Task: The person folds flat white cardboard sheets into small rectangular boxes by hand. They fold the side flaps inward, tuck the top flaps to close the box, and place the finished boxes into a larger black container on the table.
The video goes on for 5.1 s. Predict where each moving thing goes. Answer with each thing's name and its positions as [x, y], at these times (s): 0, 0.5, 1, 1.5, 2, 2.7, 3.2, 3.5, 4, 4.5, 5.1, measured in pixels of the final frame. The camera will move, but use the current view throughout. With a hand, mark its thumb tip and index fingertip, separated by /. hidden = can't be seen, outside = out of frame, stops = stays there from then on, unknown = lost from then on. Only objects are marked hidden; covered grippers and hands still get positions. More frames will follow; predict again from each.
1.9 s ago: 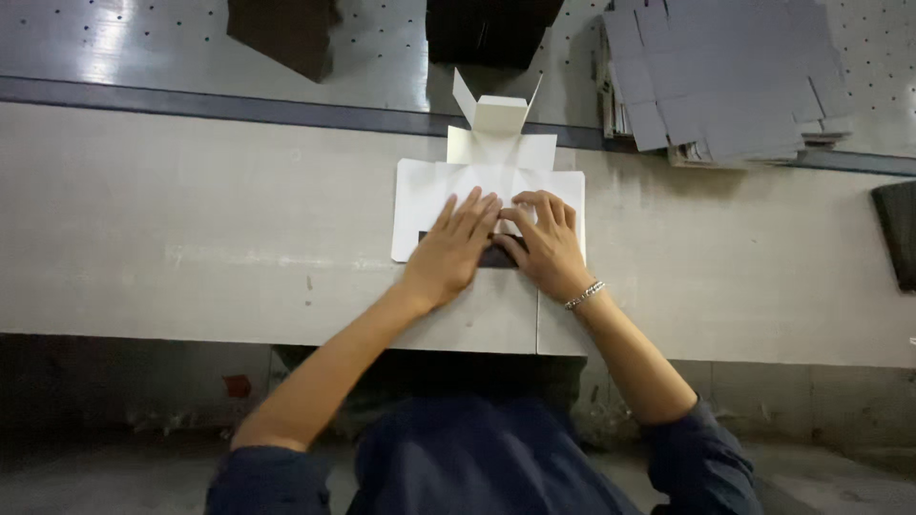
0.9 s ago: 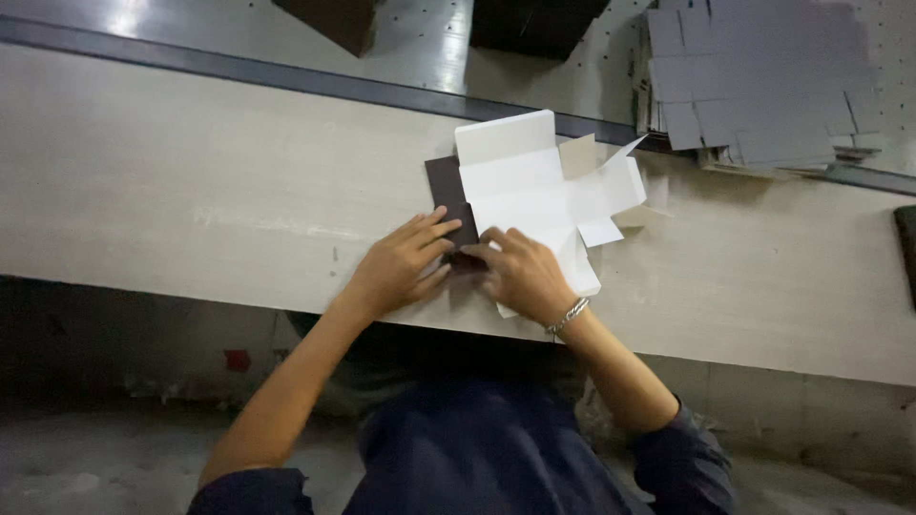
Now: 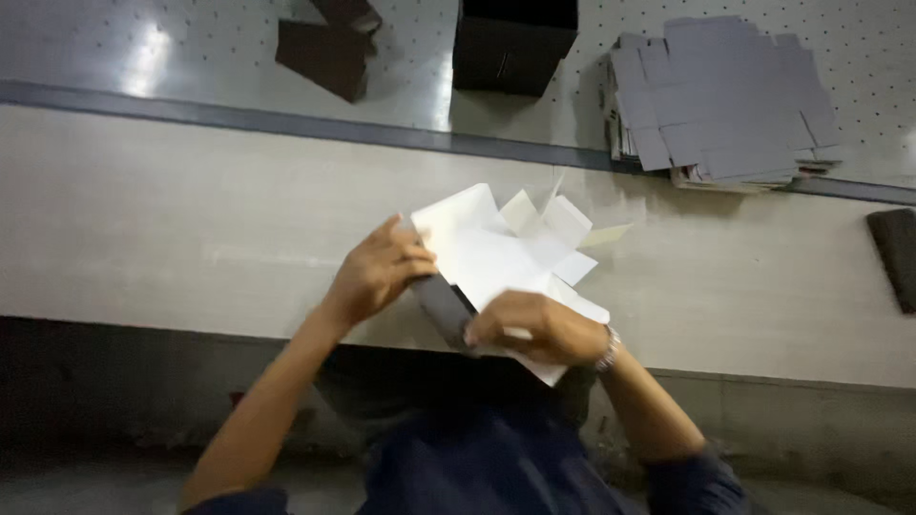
black and white folding cardboard box: [501, 275] [464, 229] [478, 257] [477, 258] [477, 250] [486, 233] [485, 233] [486, 233] [487, 232] [489, 230] [494, 203]
left hand: [427, 274]/[438, 271] [461, 308]/[464, 302] [522, 308]/[536, 264] [529, 311]/[534, 252] [335, 280]/[340, 268] [459, 254]/[469, 248] [461, 251]/[455, 252] [462, 249]/[455, 251] [454, 264]/[470, 251] [452, 275]/[463, 258] [464, 247]/[454, 199]
right hand: [483, 344]/[480, 348] [506, 315]/[495, 283] [572, 305]/[540, 278] [544, 264]/[567, 249] [547, 256]/[554, 250] [520, 248]/[503, 236] [507, 249]/[509, 250] [508, 251]/[508, 249] [525, 334]/[502, 248] [524, 265]/[505, 249] [507, 252]/[519, 226]

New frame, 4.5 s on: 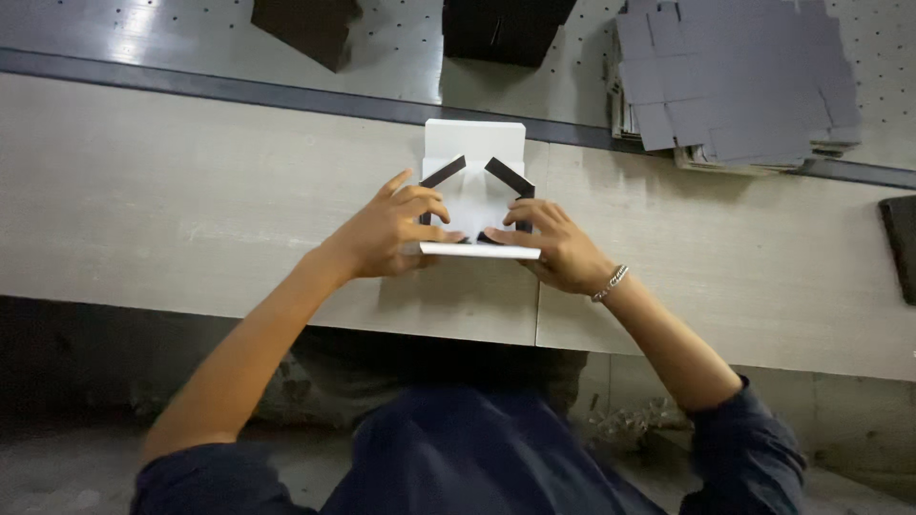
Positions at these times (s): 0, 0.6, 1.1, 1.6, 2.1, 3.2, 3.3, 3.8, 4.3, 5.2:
black and white folding cardboard box: [477, 215] [481, 186] [475, 188] [483, 202] [483, 207] [481, 203] stops
left hand: [437, 261]/[449, 243] [448, 233]/[438, 181] [448, 229]/[451, 220] [427, 263]/[454, 211] [456, 227]/[471, 219] [456, 227]/[473, 221] [457, 226]/[472, 223] [456, 227]/[475, 222] [453, 231]/[473, 226] [446, 240]/[457, 232]
right hand: [512, 251]/[493, 235] [495, 238]/[508, 211] [502, 239]/[500, 217] [543, 254]/[525, 205] [515, 230]/[500, 216] [493, 227]/[497, 230] [492, 227]/[495, 229] [493, 224]/[499, 228] [510, 259]/[493, 229] [520, 235]/[515, 233]

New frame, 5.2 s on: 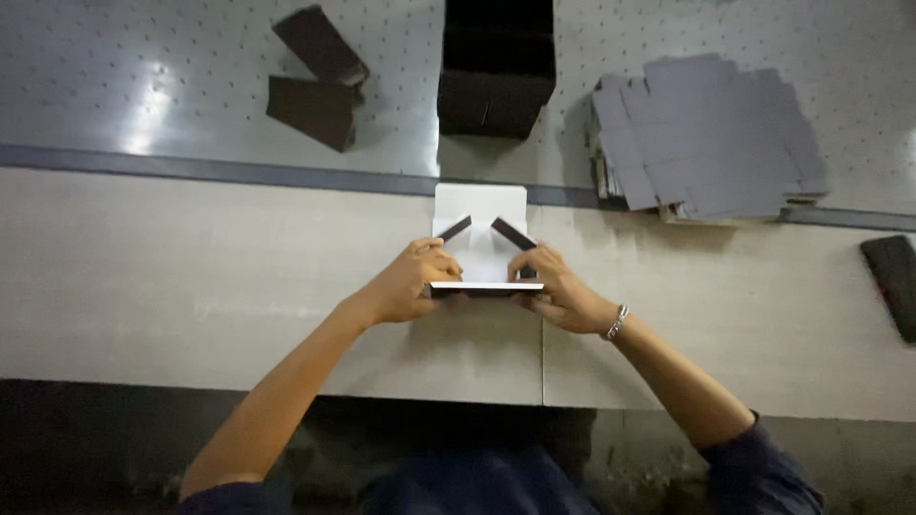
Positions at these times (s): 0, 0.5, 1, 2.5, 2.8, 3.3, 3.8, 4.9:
left hand: [448, 304]/[459, 295] [470, 298]/[459, 258] [453, 290]/[454, 276] [466, 328]/[470, 301] [466, 318]/[468, 307] [471, 334]/[474, 310] [455, 299]/[458, 291] [503, 326]/[486, 299]
right hand: [519, 297]/[513, 295] [511, 273]/[511, 255] [508, 300]/[512, 286] [483, 312]/[495, 303] [488, 312]/[498, 302] [488, 311]/[500, 297] [515, 320]/[506, 300] [524, 313]/[512, 300]

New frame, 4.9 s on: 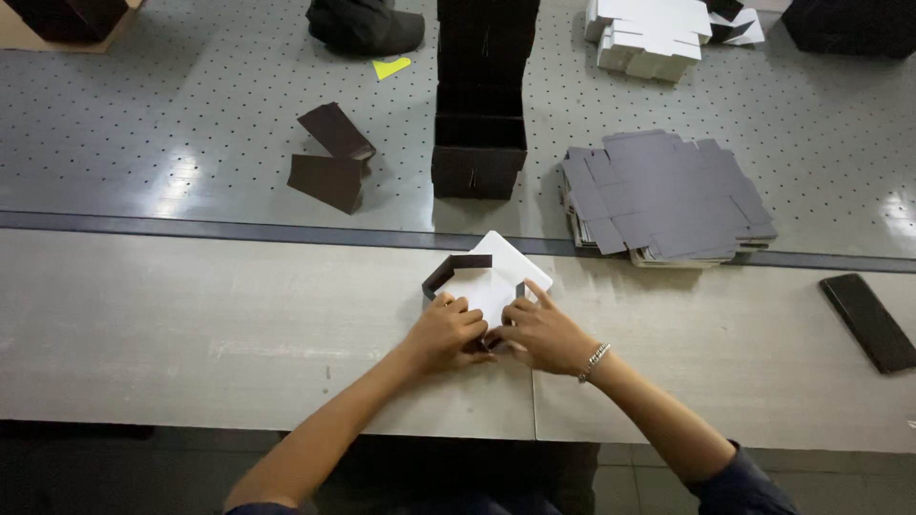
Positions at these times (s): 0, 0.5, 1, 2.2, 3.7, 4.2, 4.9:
left hand: [494, 359]/[477, 334] [494, 353]/[478, 332] [470, 370]/[470, 346] [462, 299]/[457, 301] [460, 299]/[457, 268] [458, 313]/[455, 287] [444, 344]/[456, 319]
right hand: [513, 347]/[501, 336] [505, 356]/[488, 325] [495, 329]/[493, 310] [496, 302]/[498, 305] [521, 276]/[533, 252] [489, 312]/[499, 289] [469, 328]/[478, 319]

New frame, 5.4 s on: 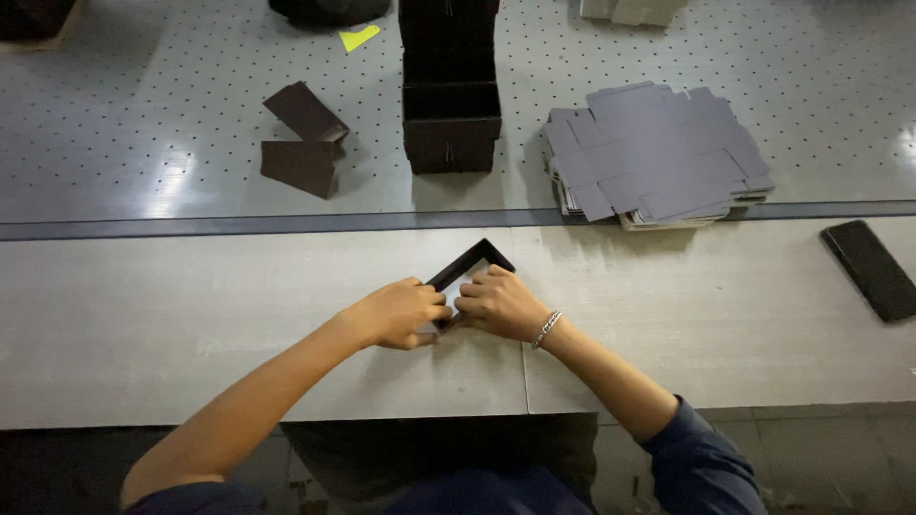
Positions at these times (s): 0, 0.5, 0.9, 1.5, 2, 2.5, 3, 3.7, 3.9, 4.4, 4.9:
black and white folding cardboard box: [462, 286] [458, 286] [459, 290] [457, 287] [451, 278] [455, 279] [456, 281] [461, 269] [455, 265] [457, 262] [452, 257]
dark brown rectangular insert card: [298, 159] [298, 159] [298, 159] [298, 159] [298, 159] [298, 159] [298, 159] [298, 159] [298, 159] [308, 153] [501, 268]
left hand: [440, 343]/[439, 322] [437, 336]/[444, 317] [440, 331]/[445, 310] [452, 335]/[470, 314] [463, 316]/[465, 305] [487, 331]/[471, 301] [488, 333]/[466, 305] [443, 306]/[436, 253] [363, 213]/[344, 187] [287, 191]/[293, 193] [451, 283]/[450, 238]
right hand: [455, 319]/[467, 310] [463, 315]/[466, 305] [476, 316]/[475, 291] [492, 323]/[481, 305] [494, 307]/[483, 305] [496, 324]/[480, 309] [503, 332]/[481, 312] [482, 300]/[471, 278] [473, 302]/[469, 260] [503, 293]/[501, 244] [541, 249]/[543, 268]

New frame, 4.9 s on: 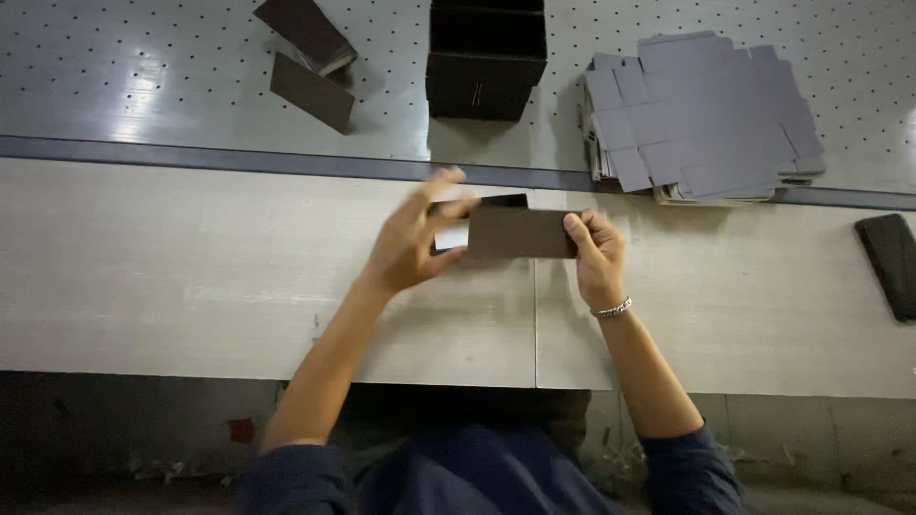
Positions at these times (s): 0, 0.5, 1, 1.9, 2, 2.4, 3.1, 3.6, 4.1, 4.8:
black and white folding cardboard box: [475, 220] [489, 234] [494, 235] [485, 223] [486, 223] [488, 229] [475, 233] [470, 205] outside outside
dark brown rectangular insert card: [522, 233] [506, 230] [501, 234] hidden hidden hidden hidden hidden hidden hidden
left hand: [474, 251]/[477, 199] [455, 268]/[465, 205] [471, 271]/[472, 208] [504, 231]/[523, 230] [513, 229]/[516, 232] [503, 238]/[520, 241] [447, 271]/[453, 251] [409, 192]/[408, 162] [333, 132]/[312, 106] [347, 142]/[329, 120]
right hand: [569, 217]/[568, 238] [545, 211]/[561, 226] [532, 214]/[549, 232] [543, 198]/[538, 190] [545, 199]/[538, 191] [535, 199]/[526, 194] [504, 246]/[497, 241] [518, 259]/[503, 240] [536, 44]/[519, 20] [518, 38]/[495, 13]

